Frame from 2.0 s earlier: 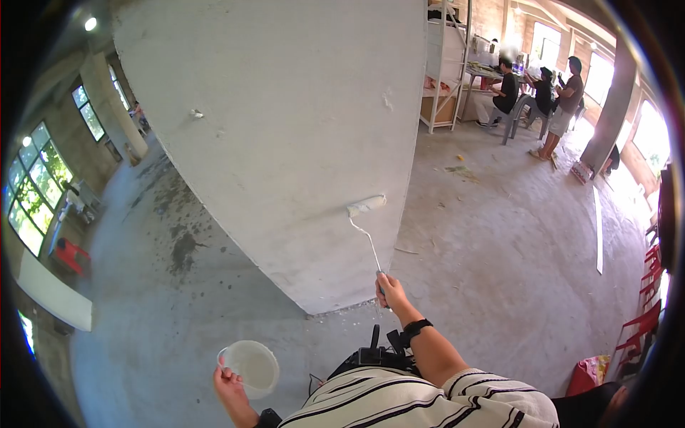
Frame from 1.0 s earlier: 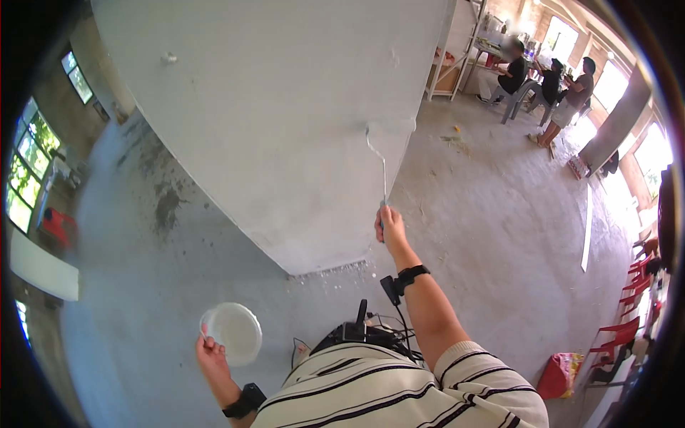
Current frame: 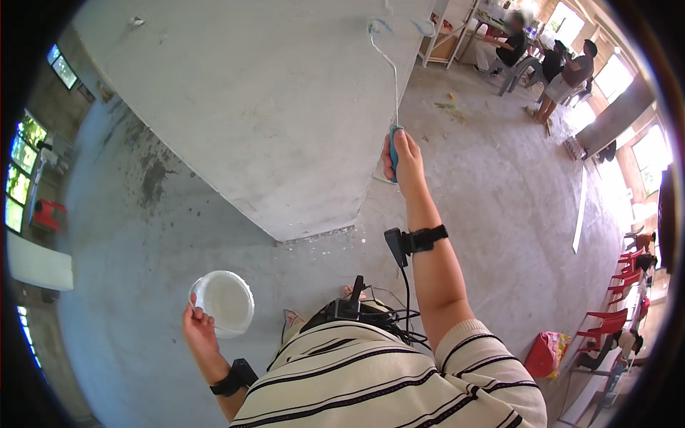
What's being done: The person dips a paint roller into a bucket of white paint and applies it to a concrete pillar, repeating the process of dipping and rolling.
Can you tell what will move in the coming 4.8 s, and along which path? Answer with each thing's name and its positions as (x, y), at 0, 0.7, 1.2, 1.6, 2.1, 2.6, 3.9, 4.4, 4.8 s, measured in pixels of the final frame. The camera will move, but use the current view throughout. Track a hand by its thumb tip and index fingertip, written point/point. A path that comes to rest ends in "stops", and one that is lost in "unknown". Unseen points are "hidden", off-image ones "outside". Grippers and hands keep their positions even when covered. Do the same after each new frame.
paint roller with blue handle: (394, 73) (357, 198) (311, 258) (308, 261) (366, 177) (326, 146) (378, 133) (220, 163) (323, 143)
small white paint bucket: (224, 303) (225, 301) (226, 301) (225, 301) (218, 306) (209, 320) (213, 310) (206, 322) (211, 321)
left hand: (186, 306)/(193, 295) (187, 306)/(194, 296) (190, 302)/(197, 292) (189, 304)/(196, 294) (184, 311)/(190, 300) (181, 328)/(184, 316) (180, 317)/(184, 306) (178, 332)/(180, 320) (180, 328)/(182, 317)
right hand: (399, 132)/(387, 150) (364, 242)/(369, 250) (351, 297)/(352, 288) (350, 296)/(350, 287) (410, 218)/(412, 203) (379, 169)/(376, 152) (426, 173)/(427, 159) (273, 173)/(270, 161) (379, 172)/(377, 157)

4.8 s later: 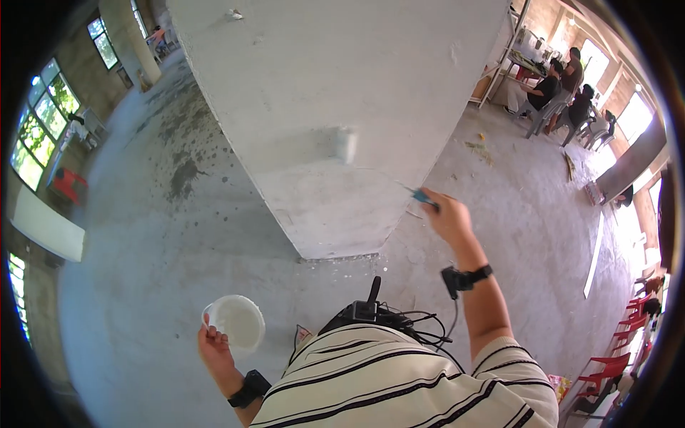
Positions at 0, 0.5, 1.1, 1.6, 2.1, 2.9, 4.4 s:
paint roller with blue handle: (377, 171) (453, 164) (269, 161) (412, 167) (465, 156) (298, 154) (282, 150)
small white paint bucket: (236, 324) (242, 310) (233, 324) (238, 320) (250, 306) (226, 330) (233, 329)
left hand: (202, 326)/(206, 315) (208, 311)/(213, 300) (202, 326)/(205, 316) (205, 319)/(209, 309) (213, 307)/(219, 296) (193, 332)/(197, 322) (201, 331)/(205, 320)
right hand: (425, 204)/(424, 191) (488, 211)/(491, 198) (324, 176)/(322, 165) (455, 204)/(456, 189) (502, 201)/(505, 187) (356, 180)/(354, 166) (343, 169)/(340, 157)

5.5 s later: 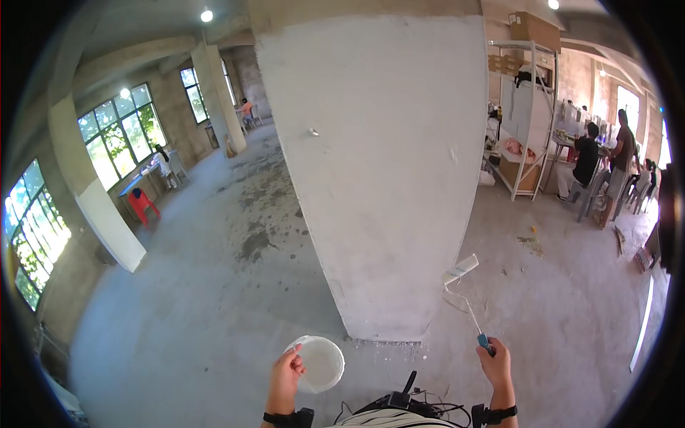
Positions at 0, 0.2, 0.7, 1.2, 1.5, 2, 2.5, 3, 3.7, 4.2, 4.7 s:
paint roller with blue handle: (466, 300) (454, 317) (447, 340) (423, 353) (417, 356) (394, 371) (360, 381) (368, 380) (364, 381) (377, 377) (392, 375)
small white paint bucket: (316, 364) (307, 372) (305, 366) (324, 360) (332, 363) (329, 365) (332, 372) (329, 370) (334, 373) (331, 370) (324, 369)
left hand: (292, 351)/(300, 347) (291, 355)/(300, 351) (289, 350)/(300, 344) (311, 342)/(325, 337) (321, 343)/(334, 339) (330, 345)/(343, 344) (330, 351)/(343, 349) (329, 353)/(342, 353) (334, 356)/(348, 354) (331, 351)/(344, 352) (315, 345)/(335, 346)
right hand: (479, 350)/(484, 344) (467, 371)/(472, 363) (457, 400)/(457, 394) (447, 406)/(454, 392) (441, 410)/(449, 396) (437, 407)/(436, 393) (397, 391)/(391, 380) (403, 399)/(405, 388) (386, 399)/(391, 395) (416, 409)/(419, 395) (424, 415)/(427, 400)

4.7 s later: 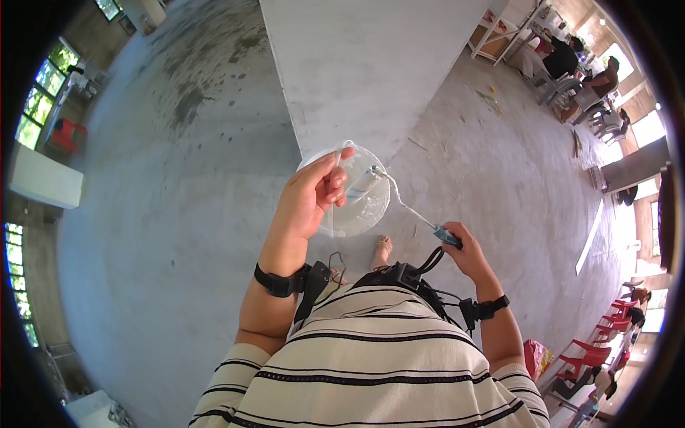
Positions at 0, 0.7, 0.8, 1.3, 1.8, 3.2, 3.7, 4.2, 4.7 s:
paint roller with blue handle: (399, 200) (401, 206) (405, 193) (406, 197) (394, 221) (450, 92) (385, 82) (329, 75) (452, 94)
small white paint bucket: (345, 192) (342, 196) (343, 196) (337, 198) (335, 198) (308, 191) (262, 221) (243, 221) (266, 187)
left hand: (329, 155)/(351, 155) (326, 161)/(354, 161) (328, 162)/(355, 163) (325, 164)/(349, 165) (318, 164)/(343, 162) (259, 191)/(270, 181) (216, 224)/(226, 213) (200, 222)/(211, 212) (219, 186)/(231, 179)
right hand: (443, 248)/(444, 229) (461, 238)/(460, 225) (458, 238)/(460, 224) (460, 242)/(462, 225) (468, 240)/(463, 232) (485, 125)/(483, 115) (427, 109)/(426, 99) (375, 95)/(373, 86) (485, 128)/(485, 119)

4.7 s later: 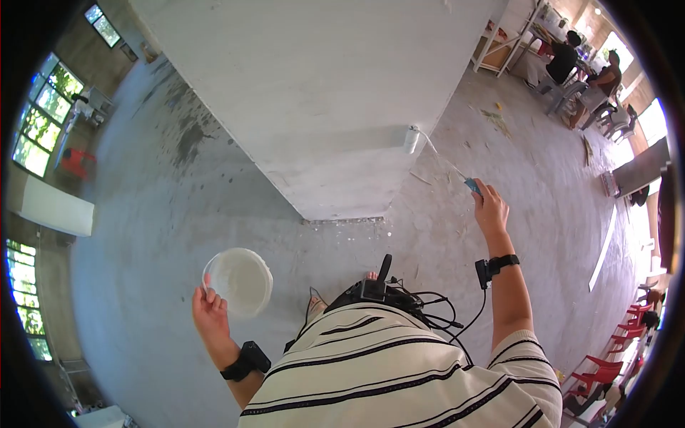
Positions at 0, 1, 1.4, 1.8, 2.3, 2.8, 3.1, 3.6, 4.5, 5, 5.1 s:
paint roller with blue handle: (437, 153) (324, 148) (437, 154) (379, 155) (304, 146) (438, 148) (441, 136) (287, 114) (487, 109) (398, 77) (350, 72)
small white paint bucket: (239, 282) (223, 303) (227, 296) (227, 291) (221, 304) (220, 306) (220, 303) (219, 308) (224, 298) stops
left hand: (196, 288)/(207, 276) (184, 308)/(194, 296) (188, 300)/(197, 289) (189, 294)/(199, 284) (187, 307)/(196, 295) (186, 310)/(194, 298) (185, 309)/(193, 298) (185, 310)/(192, 299) (189, 304)/(196, 291) stops
right hand: (475, 193)/(476, 181) (373, 168)/(372, 157) (472, 200)/(474, 189) (421, 191)/(422, 179) (357, 164)/(355, 151) (473, 196)/(475, 184) (474, 195)/(478, 183) (353, 144)/(351, 130) (525, 175)/(528, 161) (465, 135)/(465, 117) (424, 119)/(422, 101)

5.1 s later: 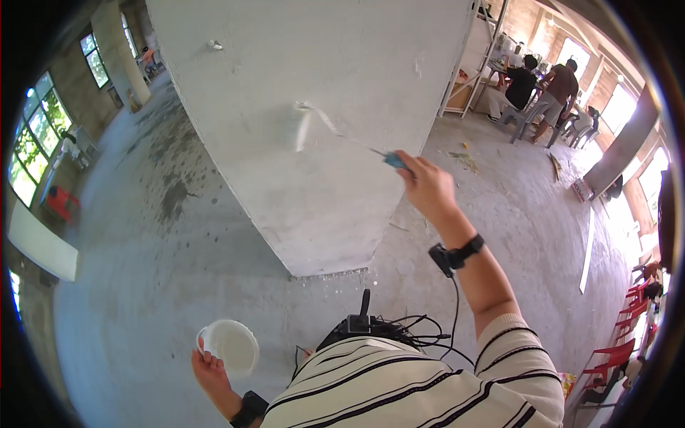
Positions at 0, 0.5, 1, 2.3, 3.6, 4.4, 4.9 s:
paint roller with blue handle: (340, 134) (315, 121) (435, 168) (423, 172) (438, 131) (391, 184) (388, 184)
small white paint bucket: (229, 349) (228, 358) (231, 345) (240, 341) (237, 339) (203, 342) (194, 348)
left hand: (193, 351)/(199, 340) (191, 361)/(196, 350) (194, 346)/(201, 335) (198, 340)/(206, 330) (198, 339)/(206, 329) (169, 339)/(178, 330) (163, 342)/(170, 335)
right hand: (403, 170)/(401, 155) (387, 146)/(383, 132) (451, 225)/(451, 218) (426, 227)/(422, 224) (439, 199)/(436, 192) (396, 240)/(398, 235) (395, 241)/(392, 240)

